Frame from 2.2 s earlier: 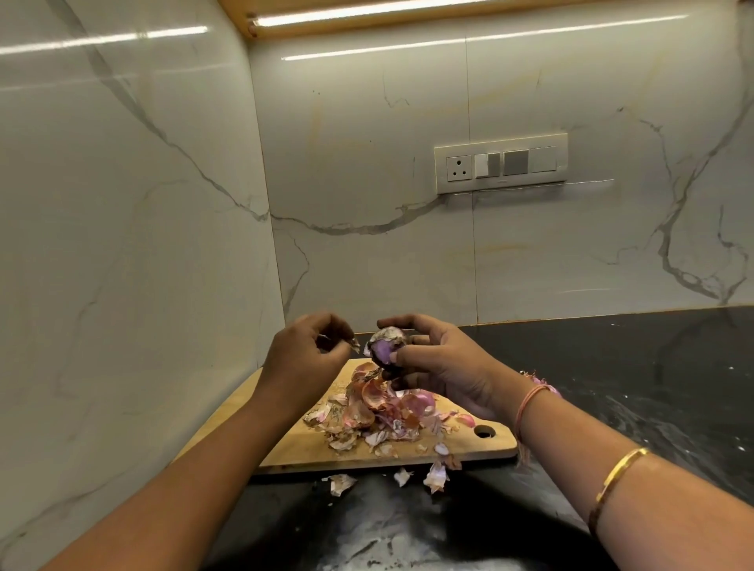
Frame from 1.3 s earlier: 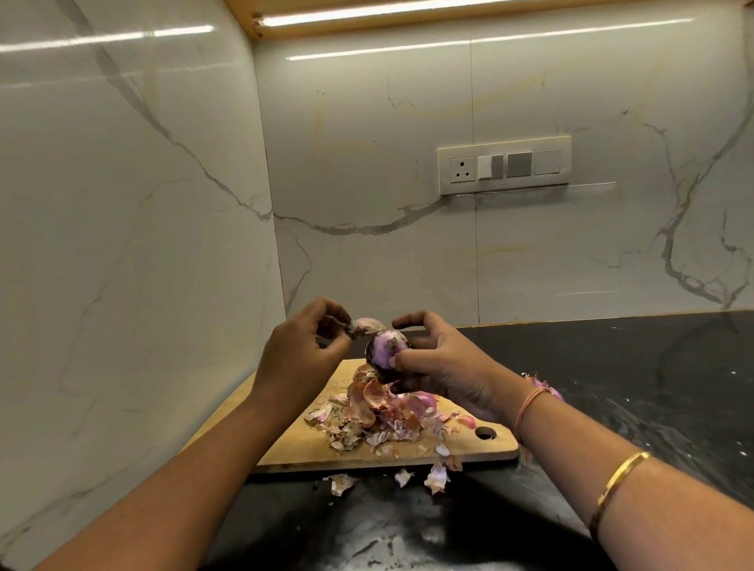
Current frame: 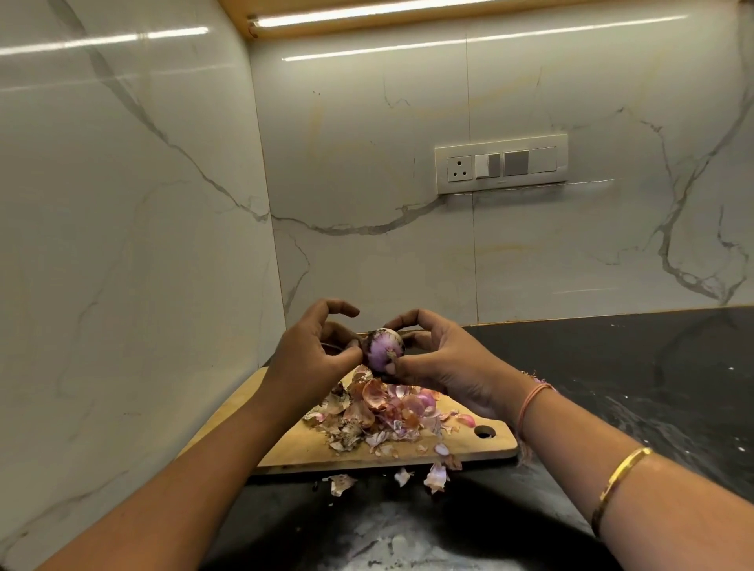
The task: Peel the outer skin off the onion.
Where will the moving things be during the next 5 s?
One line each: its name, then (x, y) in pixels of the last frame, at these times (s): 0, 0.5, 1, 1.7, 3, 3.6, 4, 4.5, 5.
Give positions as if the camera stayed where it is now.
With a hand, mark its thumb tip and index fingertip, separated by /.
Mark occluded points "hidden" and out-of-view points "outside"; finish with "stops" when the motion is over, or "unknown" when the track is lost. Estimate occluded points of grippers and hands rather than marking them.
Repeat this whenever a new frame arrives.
left hand: (361, 345)/(359, 310) (375, 345)/(373, 320) (377, 344)/(359, 304) (379, 336)/(374, 320) (394, 370)/(383, 325) (395, 374)/(385, 313) (397, 379)/(389, 316) (398, 380)/(390, 343) (390, 373)/(376, 320)
right hand: (387, 374)/(383, 335) (394, 345)/(388, 329) (391, 361)/(384, 329) (393, 342)/(387, 326) (402, 332)/(397, 331) (380, 341)/(395, 348) (398, 327)/(395, 348) (386, 328)/(395, 351) (375, 346)/(382, 343)

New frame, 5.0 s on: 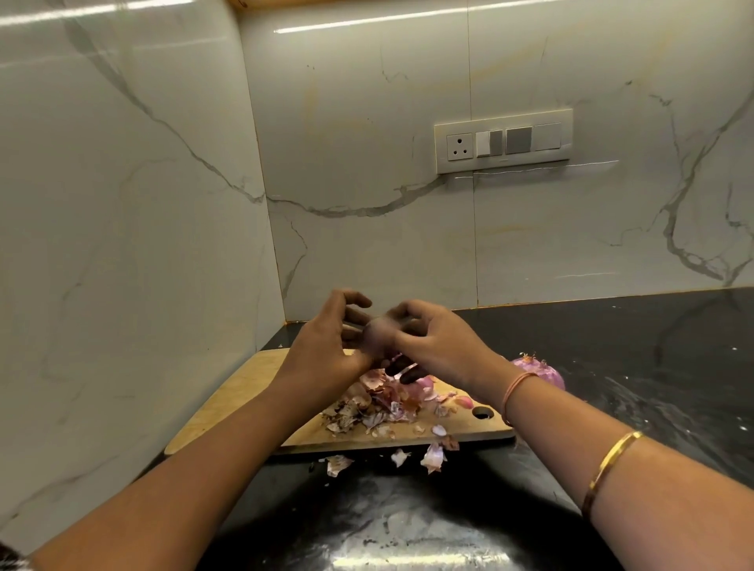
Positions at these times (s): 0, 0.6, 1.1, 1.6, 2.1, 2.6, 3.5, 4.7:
small red onion: (381, 336) (377, 328) (377, 328) (384, 321) (381, 318) (362, 313) stops
left hand: (386, 354)/(372, 301) (389, 350)/(377, 298) (389, 341)/(379, 304) (393, 333)/(382, 303) (382, 326)/(381, 306) (365, 321)/(363, 287) (347, 307)/(364, 297) (347, 299)/(366, 296)
right hand: (372, 327)/(379, 325) (410, 318)/(400, 306) (387, 304)/(385, 318) (396, 293)/(387, 320) (398, 299)/(385, 325) (384, 311)/(378, 315) (391, 318)/(378, 298) (379, 321)/(375, 304)

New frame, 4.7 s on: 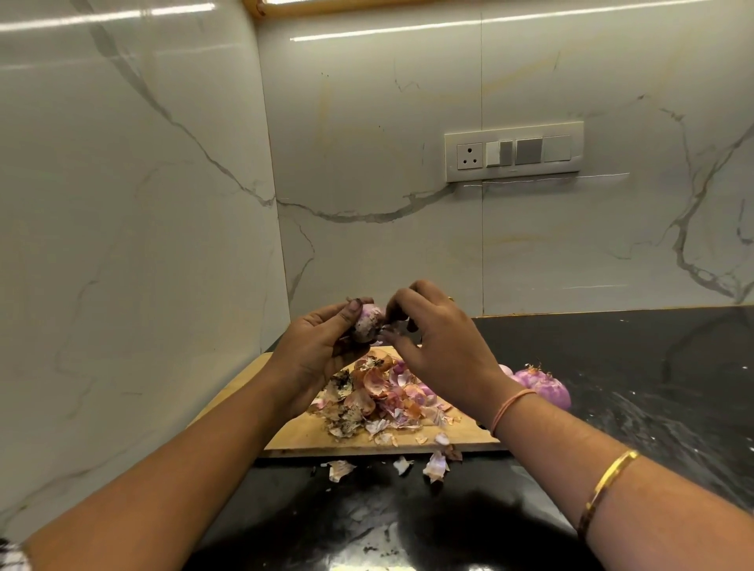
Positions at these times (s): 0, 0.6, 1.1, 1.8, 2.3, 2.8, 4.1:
small red onion: (368, 323) (372, 327) (373, 327) (370, 331) (385, 327) (386, 335) (396, 332)
left hand: (354, 304)/(373, 302) (359, 312)/(376, 304) (358, 314)/(375, 304) (375, 331)/(361, 296) (390, 342)/(370, 284) (378, 327)/(356, 286) (375, 332)/(363, 298)
right hand: (385, 327)/(382, 310) (380, 333)/(373, 301) (380, 333)/(378, 307) (405, 324)/(395, 322) (391, 321)/(386, 320) (385, 323)/(387, 322) (401, 317)/(387, 319)

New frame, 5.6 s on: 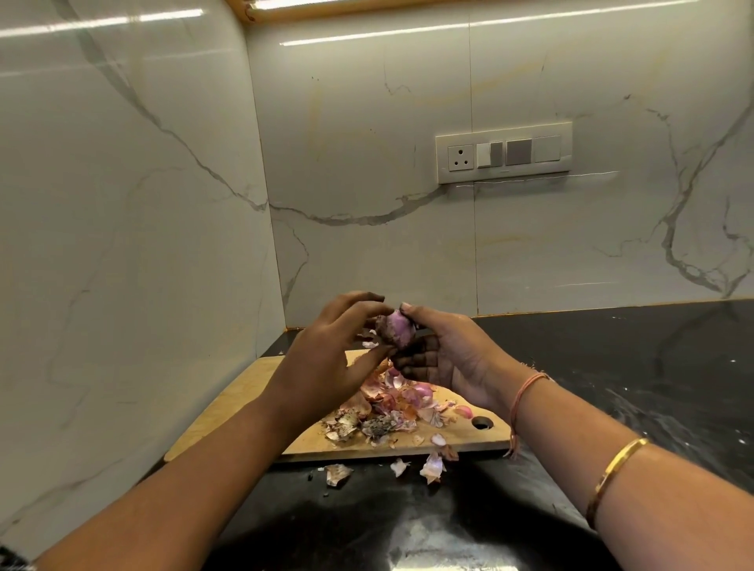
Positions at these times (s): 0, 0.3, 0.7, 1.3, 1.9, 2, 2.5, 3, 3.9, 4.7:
small red onion: (397, 328) (397, 330) (403, 336) (404, 341) (406, 340) (406, 340) (406, 342) (403, 337) (370, 324) (364, 324)
left hand: (384, 350)/(389, 314) (383, 353)/(389, 335) (394, 358)/(403, 330) (389, 372)/(404, 334) (394, 359)/(396, 345) (397, 357)/(403, 332) (396, 363)/(405, 330) (381, 354)/(380, 350) (375, 334)/(364, 302) (367, 332)/(364, 308)
right hand: (398, 305)/(386, 331) (398, 306)/(388, 334) (399, 311)/(393, 337) (396, 315)/(398, 345) (398, 316)/(397, 355) (397, 315)/(396, 354) (397, 320)/(396, 362) (400, 314)/(398, 346) (388, 330)/(384, 318) (401, 321)/(397, 328)

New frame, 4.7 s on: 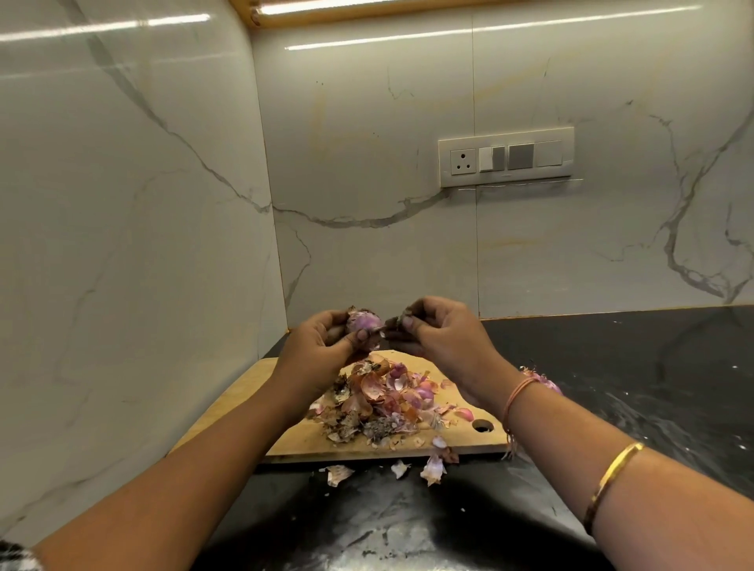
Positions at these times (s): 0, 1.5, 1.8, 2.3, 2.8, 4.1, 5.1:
small red onion: (365, 326) (368, 319) (358, 325) (376, 338) (375, 335) (379, 343) (379, 343)
left hand: (368, 334)/(365, 310) (352, 314)/(373, 308) (347, 317)/(362, 308) (371, 330)/(383, 322) (365, 330)/(377, 312) (375, 343)/(380, 328) (373, 345)/(378, 324)
right hand: (403, 324)/(398, 330) (413, 306)/(424, 320) (392, 336)/(400, 371) (391, 320)/(384, 319) (412, 330)/(392, 323) (371, 355)/(360, 317) (373, 357)/(362, 320)

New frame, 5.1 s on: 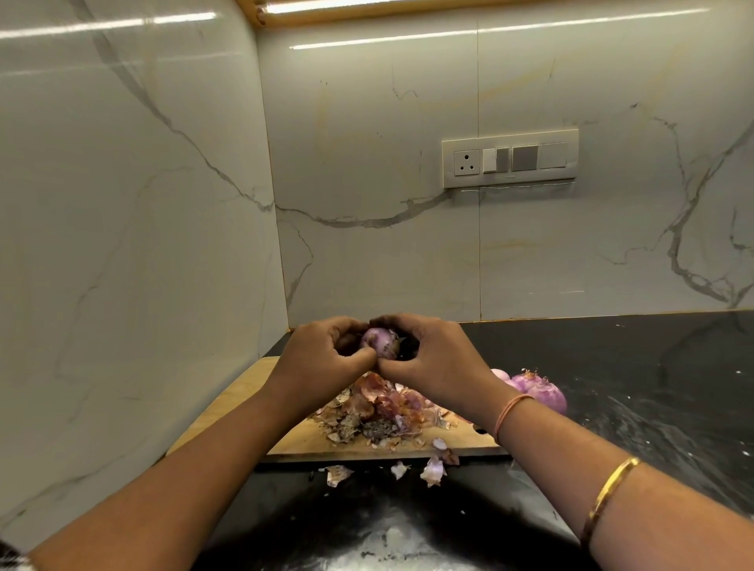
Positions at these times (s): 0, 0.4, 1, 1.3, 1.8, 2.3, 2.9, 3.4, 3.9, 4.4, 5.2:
small red onion: (381, 344) (384, 335) (385, 334) (383, 334) (384, 330) (391, 336) (394, 337) (390, 340) (390, 342) (391, 342) (384, 344)
left hand: (374, 345)/(380, 325) (366, 335)/(376, 308) (370, 335)/(371, 334) (364, 328)/(361, 324) (341, 328)/(338, 330) (356, 321)/(364, 328) (374, 331)/(368, 333) (377, 339)/(374, 329) (372, 339)/(372, 336) (381, 341)/(378, 334) (348, 328)/(353, 339)
right hand: (374, 357)/(363, 320) (371, 349)/(374, 312) (371, 348)/(377, 312) (372, 353)/(373, 318) (378, 352)/(376, 312) (384, 356)/(382, 318) (383, 355)/(385, 323) (380, 361)/(379, 325) (378, 361)/(380, 324) (378, 362)/(378, 325) (384, 366)/(369, 322)

